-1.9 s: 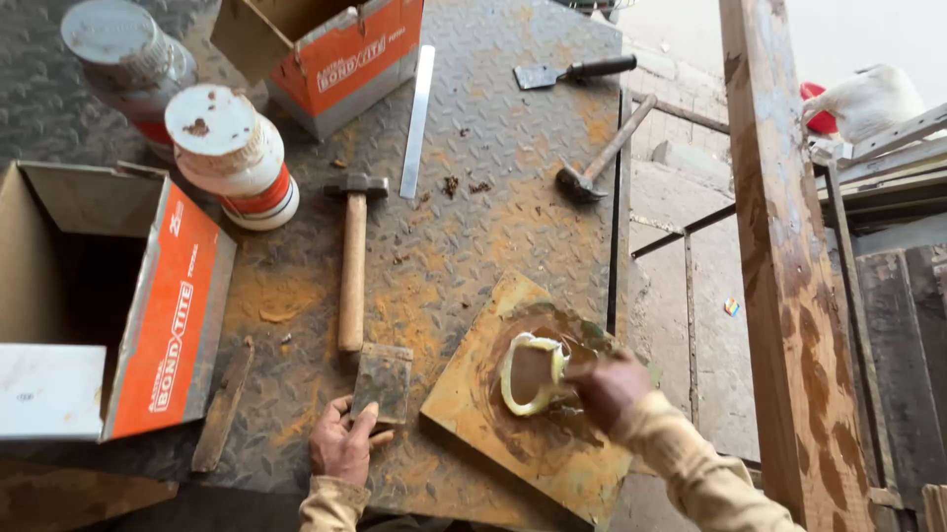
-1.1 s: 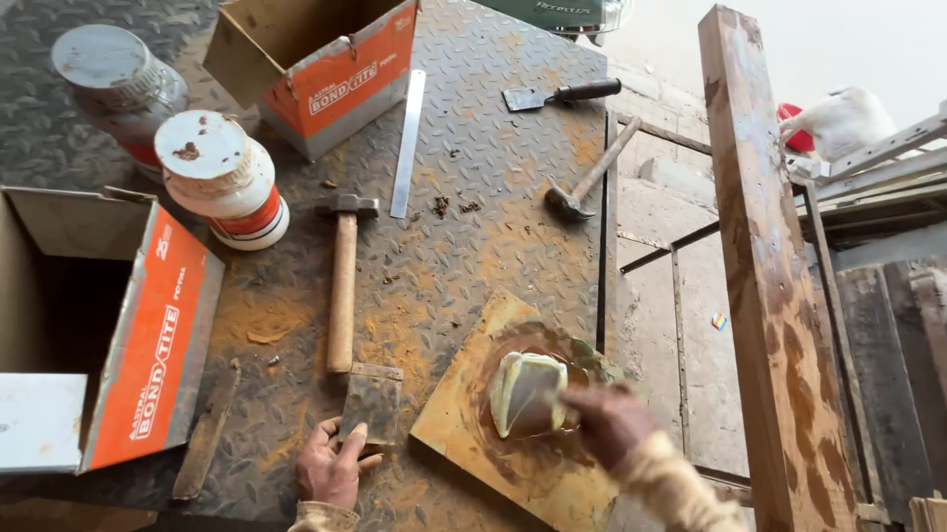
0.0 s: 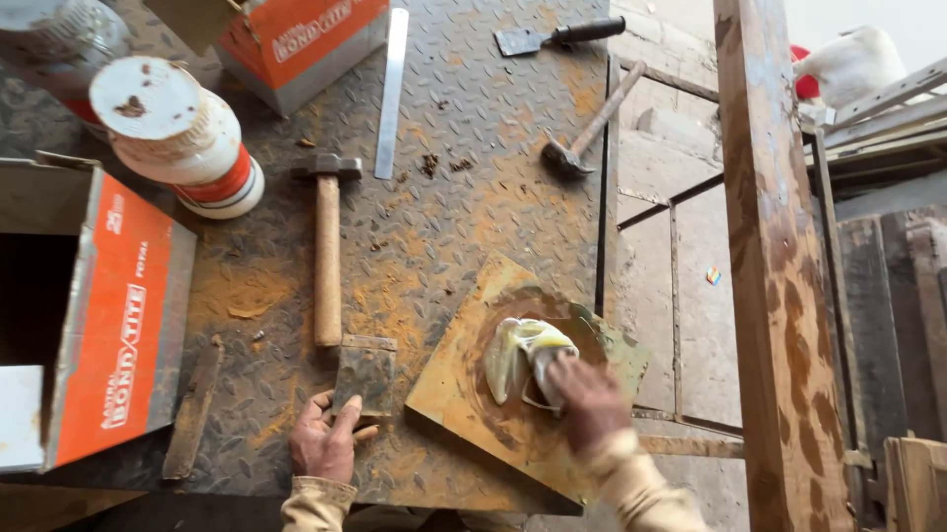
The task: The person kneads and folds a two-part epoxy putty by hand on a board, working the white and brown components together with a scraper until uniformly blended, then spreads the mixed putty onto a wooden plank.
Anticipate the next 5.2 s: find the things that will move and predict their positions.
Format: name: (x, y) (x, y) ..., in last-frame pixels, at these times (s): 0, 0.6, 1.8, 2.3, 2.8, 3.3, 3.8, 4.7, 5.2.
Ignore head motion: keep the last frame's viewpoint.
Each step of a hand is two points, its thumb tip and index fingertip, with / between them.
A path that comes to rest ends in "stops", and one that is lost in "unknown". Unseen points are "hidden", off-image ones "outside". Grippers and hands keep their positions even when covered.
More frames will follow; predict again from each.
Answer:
flat dark metal scraper: (550, 371) (580, 310) (558, 436) (521, 303) (498, 387) (553, 351) (543, 413) (540, 332) (514, 403)
cream-colored epoxy putty: (525, 355) (528, 348) (525, 344) (509, 354) (505, 395) (540, 356) (546, 354) (525, 360) (537, 354)
right hand: (566, 383)/(554, 365) (596, 320)/(590, 321) (588, 464)/(566, 430) (539, 314)/(508, 302) (515, 392)/(489, 394) (594, 405)/(559, 424) (574, 427)/(541, 415) (546, 395)/(526, 379) (526, 390)/(509, 366)

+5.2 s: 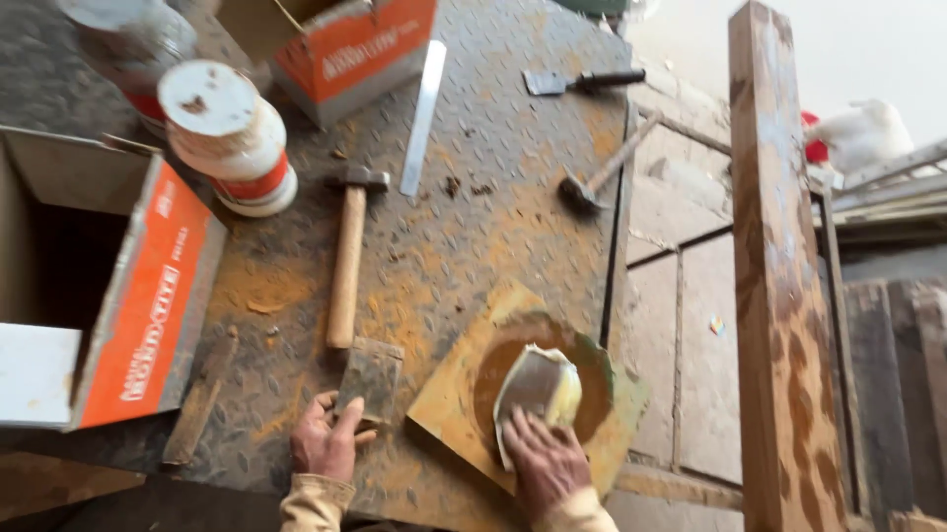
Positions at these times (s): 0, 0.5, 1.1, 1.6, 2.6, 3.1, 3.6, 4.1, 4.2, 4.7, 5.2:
flat dark metal scraper: (518, 433) (577, 367) (582, 350) (590, 389) (538, 415) (555, 471) (541, 445) (540, 380) (520, 384) (518, 421) (528, 401)
cream-colored epoxy putty: (545, 384) (545, 390) (538, 377) (532, 386) (534, 375) (539, 376) (530, 374) stops
right hand: (531, 421)/(516, 394) (586, 376)/(569, 362) (575, 355)/(569, 343) (605, 401)/(586, 378) (546, 400)/(545, 403) (575, 480)/(553, 444) (559, 453)/(534, 432) (539, 448)/(522, 389) (537, 447)/(509, 391) (543, 434)/(517, 415) (553, 438)/(518, 397)

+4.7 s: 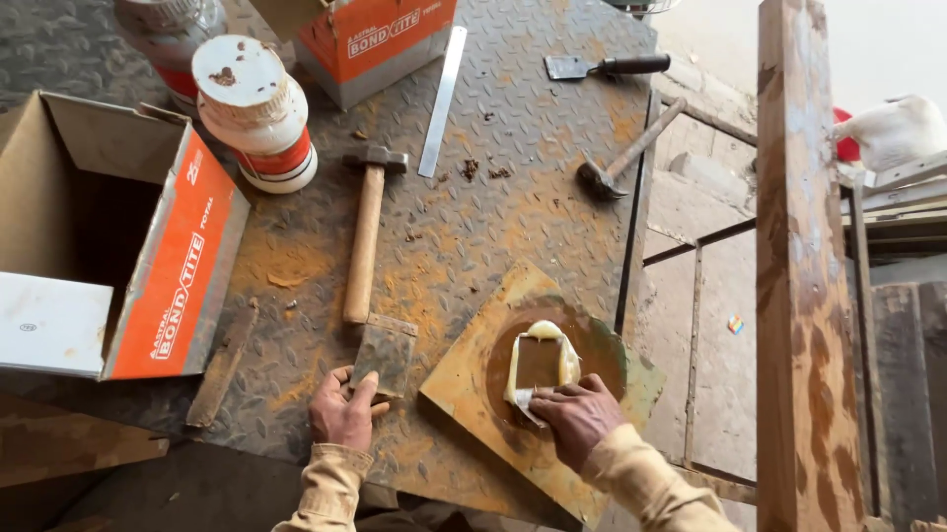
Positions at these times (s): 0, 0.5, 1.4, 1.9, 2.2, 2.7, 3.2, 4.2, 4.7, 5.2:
flat dark metal scraper: (533, 400) (543, 382) (569, 356) (546, 354) (573, 367) (565, 347) (574, 390) (581, 412) (572, 342) (557, 354)
right hand: (557, 414)/(532, 395) (567, 419)/(533, 378) (562, 377)/(550, 348) (567, 381)/(553, 352) (588, 384)/(560, 363) (586, 393)/(576, 353) (573, 425)/(567, 406) (592, 397)/(577, 384) (569, 354)/(559, 350) (542, 433)/(556, 372)

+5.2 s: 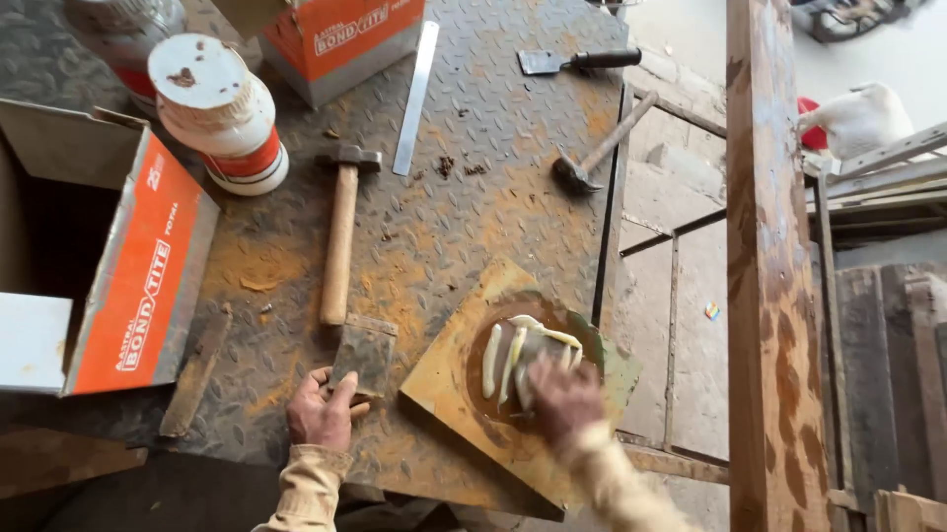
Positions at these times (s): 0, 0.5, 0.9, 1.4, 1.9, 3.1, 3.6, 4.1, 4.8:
flat dark metal scraper: (539, 358) (535, 327) (537, 323) (532, 324) (519, 398) (516, 433) (519, 400) (553, 381) (522, 414)
cream-colored epoxy putty: (521, 350) (519, 369) (519, 361) (520, 366) (530, 352) (550, 359) (540, 355) stops
right hand: (525, 436)/(537, 376) (556, 341)/(536, 327) (544, 375)/(535, 366) (555, 346)/(545, 334) (536, 403)/(518, 385) (542, 420)/(513, 412) (538, 403)/(524, 393) (554, 384)/(538, 377) (537, 435)/(515, 405)

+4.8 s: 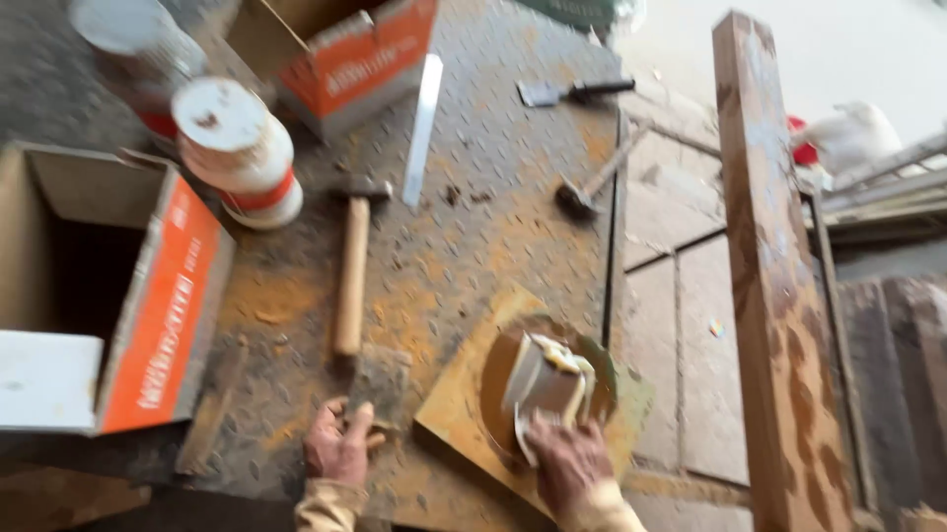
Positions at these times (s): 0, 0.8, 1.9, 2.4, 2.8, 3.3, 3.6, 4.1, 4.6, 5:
flat dark metal scraper: (534, 433) (545, 378) (541, 392) (533, 390) (544, 370) (562, 403) (540, 372) (538, 403) (522, 458) (600, 378)
cream-colored epoxy putty: (550, 371) (545, 361) (537, 363) (540, 362) (539, 355) (536, 364) (529, 357) (533, 360) (547, 380) (544, 369)
right hand: (550, 454)/(526, 425) (537, 422)/(529, 393) (563, 410)/(544, 386) (542, 426)/(518, 403) (533, 418)/(541, 380) (568, 412)/(554, 402) (537, 390)/(532, 382) (560, 406)/(543, 373) (532, 478)/(523, 437) (606, 401)/(590, 395)

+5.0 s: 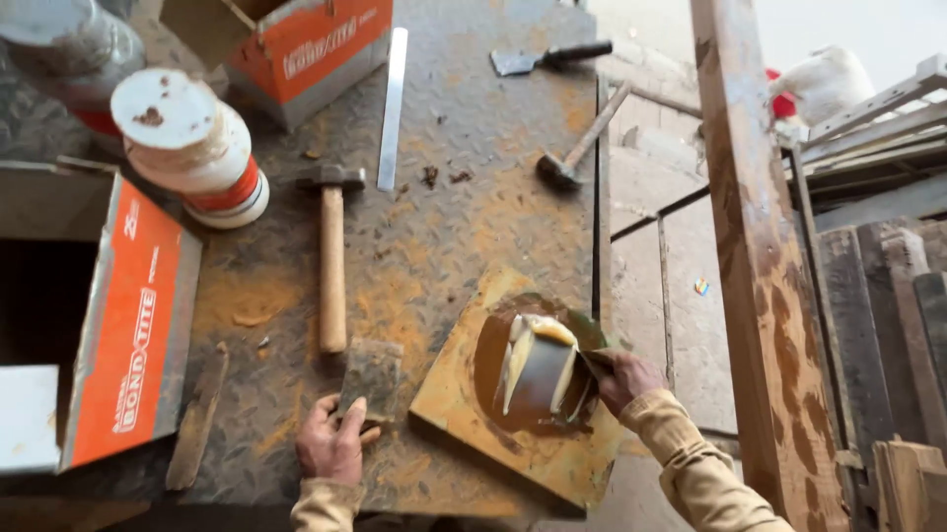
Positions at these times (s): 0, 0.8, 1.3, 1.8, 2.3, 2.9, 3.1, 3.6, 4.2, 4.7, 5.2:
metal scraper with a folded edge: (370, 380) (355, 429) (432, 431) (454, 414) (539, 442) (539, 425) (546, 422) (544, 399) (577, 439) (540, 450) (444, 466)
flat dark metal scraper: (593, 353) (541, 455) (566, 404) (558, 398) (544, 394) (552, 393) (555, 400) (582, 415) (587, 412) (570, 386) (612, 388)
left hand: (355, 405)/(350, 401) (364, 452)/(345, 427) (424, 444)/(411, 433) (442, 427)/(453, 439) (520, 453)/(525, 427) (520, 451)/(528, 422) (524, 443)/(535, 414) (523, 405)/(531, 383) (551, 432)/(573, 410) (523, 463)/(529, 435) (429, 489)/(430, 455)
right hand: (602, 376)/(585, 371) (556, 464)/(539, 429) (589, 391)/(575, 394) (578, 390)/(568, 391) (565, 390)/(552, 389) (558, 394)/(543, 397) (558, 401)/(540, 399) (601, 432)/(581, 411) (610, 424)/(595, 404) (582, 391)/(566, 376) (620, 391)/(611, 372)

